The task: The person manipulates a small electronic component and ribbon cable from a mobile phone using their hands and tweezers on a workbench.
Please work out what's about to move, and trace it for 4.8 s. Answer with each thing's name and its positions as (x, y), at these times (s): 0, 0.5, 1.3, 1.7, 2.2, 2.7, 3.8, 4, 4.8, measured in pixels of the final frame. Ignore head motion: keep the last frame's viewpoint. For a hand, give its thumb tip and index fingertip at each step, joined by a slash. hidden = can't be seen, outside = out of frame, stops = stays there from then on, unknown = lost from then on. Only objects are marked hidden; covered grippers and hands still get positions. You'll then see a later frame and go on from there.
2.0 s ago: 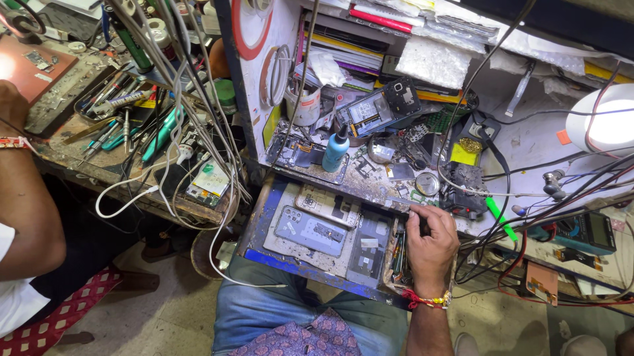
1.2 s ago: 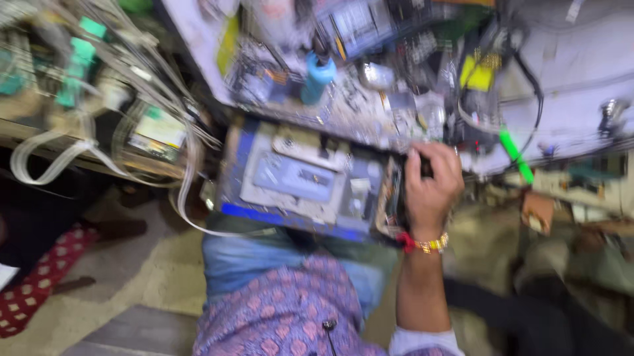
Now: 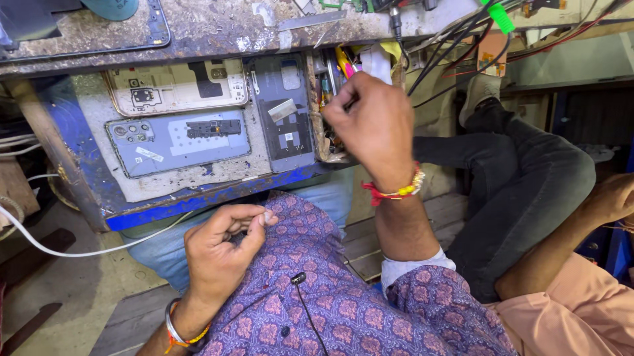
metal tweezers: hidden (399, 130) (312, 181) (321, 166) (438, 135) (413, 136) (392, 142) (390, 141) (383, 143)
tiny ribbon cable: (267, 215) (254, 193) (252, 196) (262, 190) (377, 121) (350, 126) (325, 135) (323, 135) (318, 139)
left hand: (261, 218)/(260, 208) (248, 202)/(244, 190) (253, 200)/(235, 176) (255, 200)/(236, 176) (304, 149)/(296, 127) (293, 125)/(306, 79) (232, 126)/(215, 65) (230, 121)/(225, 59) (247, 127)/(245, 112)
right hand: (333, 101)/(346, 102) (360, 154)/(354, 136) (283, 194)/(283, 181) (296, 178)/(298, 169) (416, 131)/(418, 127) (384, 131)/(389, 127) (362, 140)/(368, 129) (360, 141)/(366, 130) (353, 142)/(360, 132)

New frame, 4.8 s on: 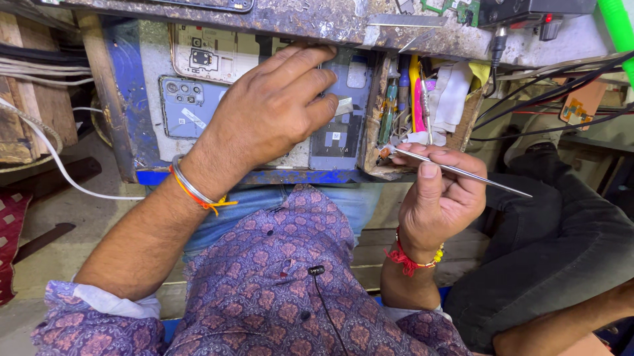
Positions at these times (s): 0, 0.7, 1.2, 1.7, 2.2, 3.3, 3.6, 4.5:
metal tweezers: (463, 173) (365, 187) (339, 187) (335, 184) (331, 190) (332, 194) (327, 199) (330, 193)
tiny ribbon cable: (390, 148) (294, 172) (277, 166) stops
left hand: (322, 116)/(325, 100) (276, 167)/(267, 146) (274, 169)/(260, 140) (273, 168)/(263, 144) stops
right hand: (429, 162)/(439, 154) (332, 182)/(341, 174) (303, 178)/(310, 172) (299, 173)/(304, 169) (297, 177)/(300, 171) (302, 175)/(304, 176) (296, 175)/(296, 176) (299, 173)/(300, 172)

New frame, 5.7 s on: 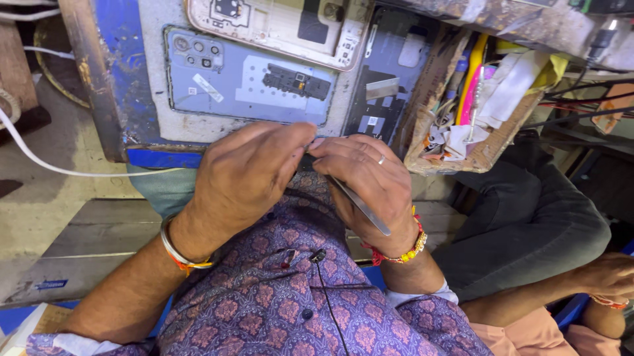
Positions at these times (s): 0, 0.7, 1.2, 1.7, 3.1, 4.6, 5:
metal tweezers: (352, 197) (483, 138) (480, 95) (475, 92) stops
left hand: (305, 147)/(305, 122) (307, 157)/(315, 146) (304, 149)/(313, 125) (299, 152)/(307, 118) (300, 159)/(305, 113) (301, 150)/(297, 122) (304, 148)/(294, 121)
right hand: (321, 168)/(321, 162) (467, 163)/(469, 147) (503, 77)/(530, 61) (481, 88)/(497, 98) (324, 157)/(337, 163) (315, 157)/(329, 163) (324, 153)/(336, 161)

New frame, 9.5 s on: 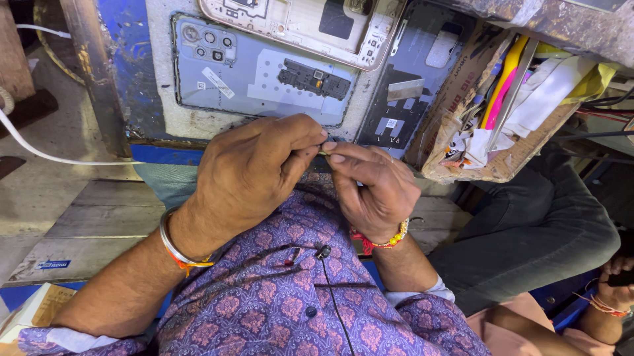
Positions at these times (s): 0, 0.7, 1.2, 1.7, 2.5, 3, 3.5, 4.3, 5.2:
left hand: (320, 146)/(310, 121) (319, 148)/(311, 126) (319, 148)/(312, 127) (318, 147)/(310, 125) (319, 145)/(310, 125) (322, 148)/(320, 128) (317, 145)/(325, 123) (319, 149)/(319, 116) (318, 147)/(317, 118)

